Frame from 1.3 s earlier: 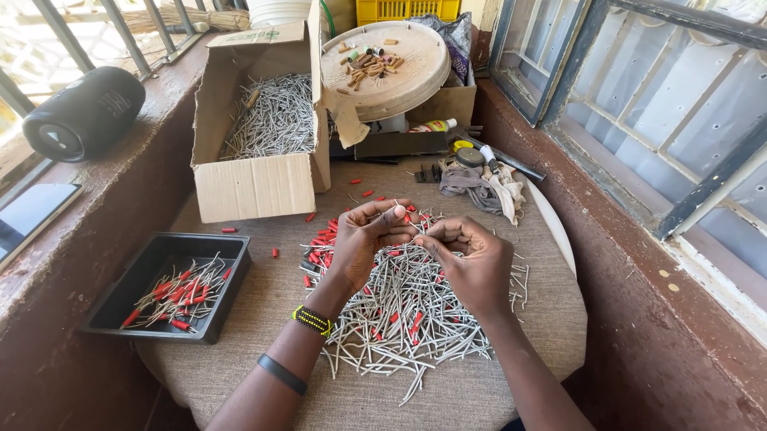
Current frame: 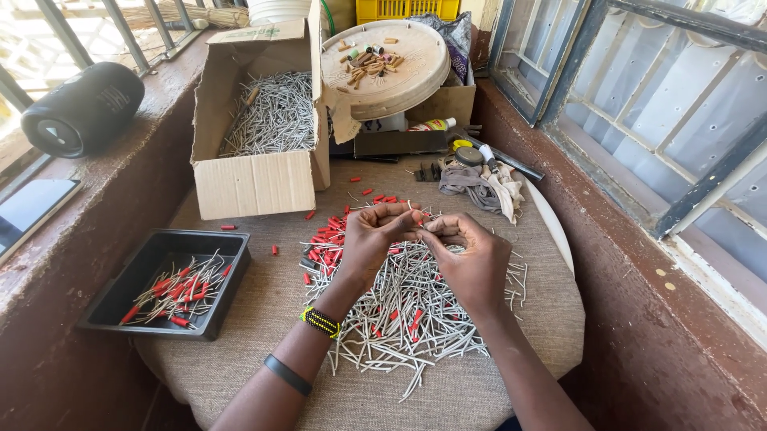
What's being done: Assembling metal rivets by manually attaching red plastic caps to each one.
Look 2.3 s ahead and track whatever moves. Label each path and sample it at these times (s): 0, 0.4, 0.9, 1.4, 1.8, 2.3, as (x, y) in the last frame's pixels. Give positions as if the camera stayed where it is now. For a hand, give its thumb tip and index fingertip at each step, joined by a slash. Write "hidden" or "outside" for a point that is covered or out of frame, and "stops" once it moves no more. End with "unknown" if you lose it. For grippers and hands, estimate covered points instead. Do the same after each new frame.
metal rivet with red cap: (415, 214) (383, 198) stops
left hand: (421, 215)/(420, 206) (384, 194)/(384, 190) (386, 199)/(384, 194) (388, 199)/(388, 194) (391, 200)/(392, 195) (384, 199)/(391, 195)
right hand: (424, 232)/(430, 227) (451, 232)/(454, 227) (452, 257)/(442, 244) (479, 228)/(482, 215) (473, 262)/(469, 252) (464, 250)/(463, 238)

